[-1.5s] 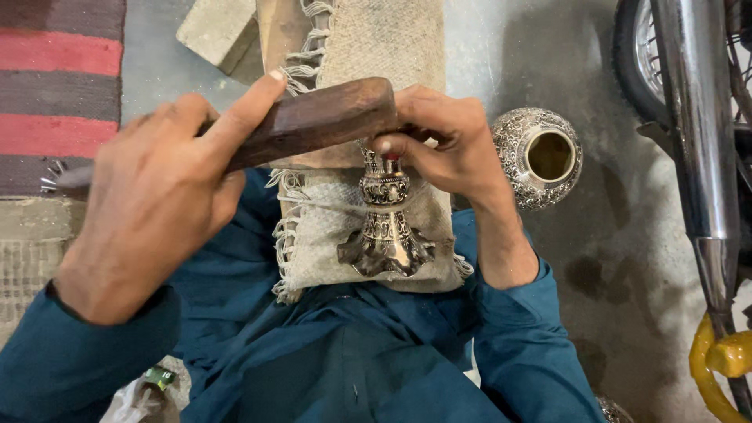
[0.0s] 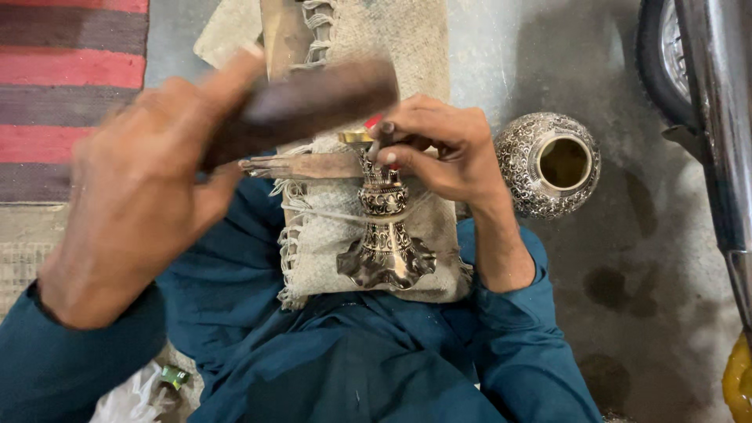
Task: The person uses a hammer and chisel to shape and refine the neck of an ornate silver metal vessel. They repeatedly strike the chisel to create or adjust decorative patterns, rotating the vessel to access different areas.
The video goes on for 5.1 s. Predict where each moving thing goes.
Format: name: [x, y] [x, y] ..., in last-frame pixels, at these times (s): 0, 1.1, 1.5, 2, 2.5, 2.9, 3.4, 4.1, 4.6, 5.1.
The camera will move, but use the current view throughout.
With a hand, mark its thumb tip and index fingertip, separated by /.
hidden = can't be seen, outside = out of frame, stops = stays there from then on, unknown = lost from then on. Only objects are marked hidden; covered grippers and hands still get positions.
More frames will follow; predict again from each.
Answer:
dark wooden mallet stick: [253, 121] [233, 128] [266, 96] [242, 206] [265, 281] [265, 281] [265, 281] [240, 210] [213, 145] [215, 127]
small metal chisel: [385, 135] [383, 145] [388, 139] [477, 120] [488, 190] [423, 204] [359, 133] [358, 136] [365, 137] [365, 136]
left hand: [232, 164]/[248, 57] [222, 152]/[274, 69] [263, 150]/[268, 13] [235, 245]/[245, 167] [369, 293]/[384, 263] [339, 268]/[354, 250] [354, 296]/[378, 264] [255, 241]/[232, 194] [232, 190]/[189, 103] [241, 177]/[211, 97]
right hand: [382, 156]/[376, 133] [385, 154]/[381, 127] [388, 158]/[384, 134] [466, 122]/[462, 105] [491, 192]/[495, 175] [428, 213]/[428, 191] [355, 152]/[353, 123] [356, 151]/[349, 122] [367, 152]/[355, 126] [361, 153]/[362, 129]

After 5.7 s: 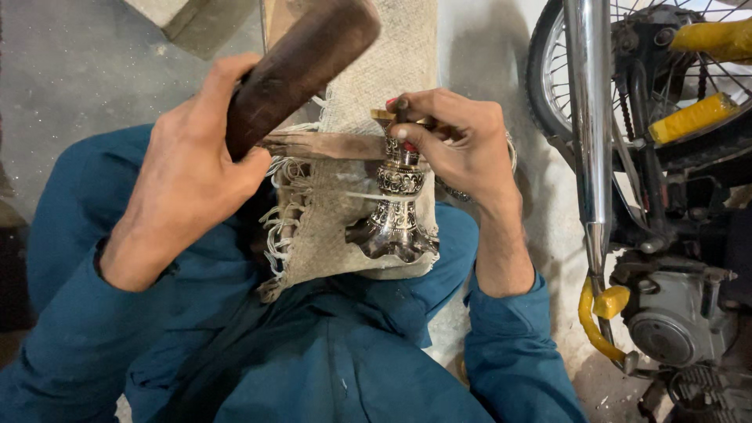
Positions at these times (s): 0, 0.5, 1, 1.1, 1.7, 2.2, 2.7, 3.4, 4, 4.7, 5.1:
dark wooden mallet stick: [270, 100] [262, 113] [276, 80] [268, 113] [288, 86] [283, 90] [291, 94] [283, 93] [293, 58] [309, 78] [311, 84]
left hand: [260, 144]/[253, 54] [261, 134]/[292, 49] [268, 133]/[273, 23] [264, 135]/[295, 43] [268, 127]/[296, 27] [251, 121]/[308, 49] [275, 124]/[331, 34] [268, 115]/[320, 28] [272, 107]/outside [280, 112]/[342, 17] [288, 106]/[356, 23]

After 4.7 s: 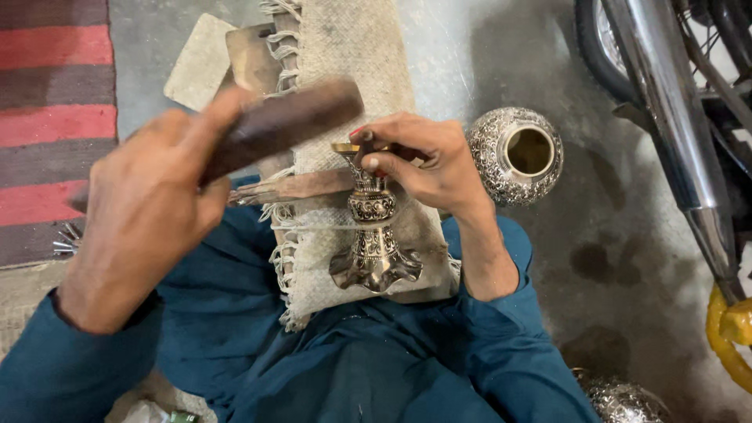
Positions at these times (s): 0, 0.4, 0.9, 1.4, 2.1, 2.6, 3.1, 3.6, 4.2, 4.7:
dark wooden mallet stick: [229, 147] [226, 153] [233, 135] [230, 147] [228, 149] [266, 302] [256, 312] [256, 312] [259, 271] [245, 207]
small metal chisel: [368, 143] [368, 145] [367, 147] [372, 149] [380, 157] [463, 213] [461, 226] [397, 151] [343, 147] [344, 147]
ornate silver vessel neck with fluted rim: [371, 214] [371, 214] [371, 214] [371, 214] [371, 214] [371, 214] [362, 214] [354, 218] stops
left hand: [224, 179]/[236, 89] [225, 173]/[246, 91] [219, 175]/[245, 85] [227, 178]/[264, 87] [239, 165]/[277, 87] [279, 312]/[272, 263] [341, 282]/[351, 265] [330, 303]/[334, 276] [268, 310]/[257, 269] [245, 242]/[224, 199]
right hand: [367, 162]/[362, 135] [365, 166]/[362, 137] [368, 160]/[366, 132] [370, 166]/[366, 136] [380, 162]/[381, 145] [477, 206]/[471, 192] [476, 228]/[474, 205] [384, 163]/[380, 144] [342, 166]/[327, 139] [343, 160]/[330, 138]

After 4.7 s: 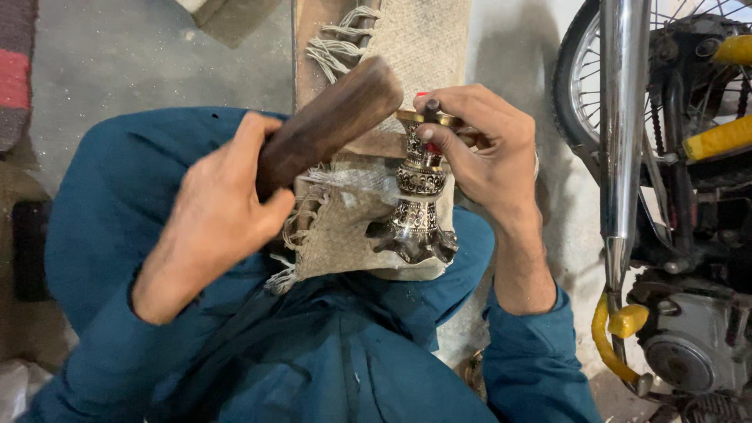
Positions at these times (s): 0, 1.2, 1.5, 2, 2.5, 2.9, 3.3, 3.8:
dark wooden mallet stick: [300, 147] [322, 103] [319, 101] [291, 122] [316, 91] [308, 106] [318, 95] [309, 115]
left hand: [284, 186]/[275, 131] [296, 151]/[316, 39] [294, 151]/[308, 46] [286, 152]/[319, 64] [287, 149]/[301, 38] [289, 142]/[324, 45] [295, 142]/[316, 34] [291, 145]/[333, 54]

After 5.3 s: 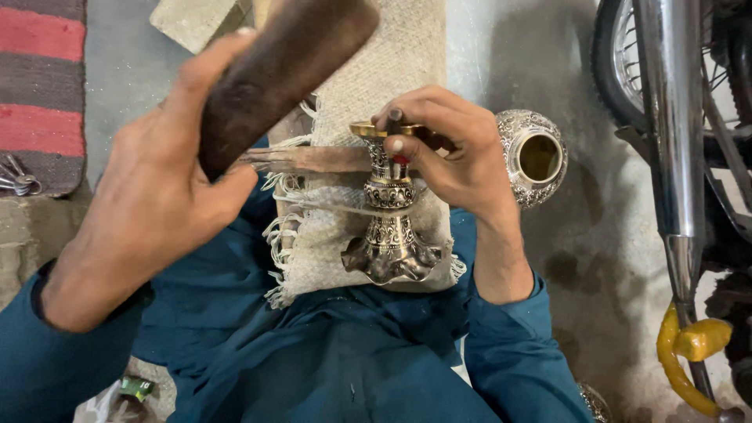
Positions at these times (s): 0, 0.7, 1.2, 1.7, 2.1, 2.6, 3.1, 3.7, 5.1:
dark wooden mallet stick: [249, 103] [242, 126] [252, 123] [272, 87] [256, 116] [293, 94] [259, 115] [268, 113] [234, 234]
small metal chisel: [395, 123] [398, 129] [397, 129] [400, 127] [400, 128] [400, 129] [400, 138] hidden [499, 138]
left hand: [241, 159]/[232, 41] [230, 161]/[273, 67] [241, 157]/[280, 55] [252, 154]/[255, 25] [234, 143]/[296, 55] [260, 150]/[292, 28] [234, 149]/[293, 57] [245, 147]/[302, 60] [228, 274]/[236, 208]
right hand: [387, 142]/[387, 117] [388, 147]/[387, 120] [385, 151]/[384, 121] [389, 150]/[389, 125] [390, 155]/[391, 127] [392, 152]/[391, 127] [395, 152]/[391, 127] [393, 155]/[393, 130] [506, 141]/[496, 129]

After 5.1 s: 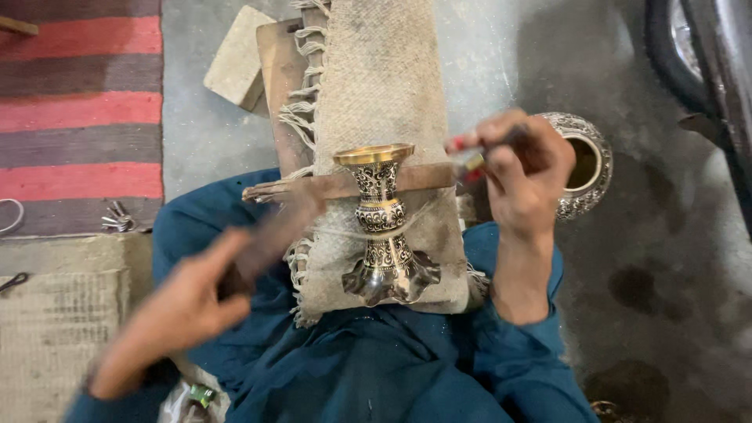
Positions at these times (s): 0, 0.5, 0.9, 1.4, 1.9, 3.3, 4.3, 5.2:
dark wooden mallet stick: [249, 261] [266, 303] [266, 303] [269, 301] [267, 260] [218, 187] stops
small metal chisel: [488, 150] [481, 198] [428, 236] [358, 158] [348, 154] [345, 159] [345, 165] [351, 171]
left hand: [247, 298]/[254, 237] [385, 320]/[394, 288] [351, 277]/[358, 267] [292, 318]/[282, 277] [284, 293]/[273, 247] [242, 220]/[198, 137] [245, 205]/[229, 133] [243, 199]/[232, 134]
right hand: [494, 154]/[485, 142] [494, 200]/[492, 186] [430, 246]/[431, 224] [358, 175]/[347, 153] [351, 176]/[336, 145] [346, 177]/[336, 149] [344, 181]/[337, 155] [351, 182]/[344, 155]

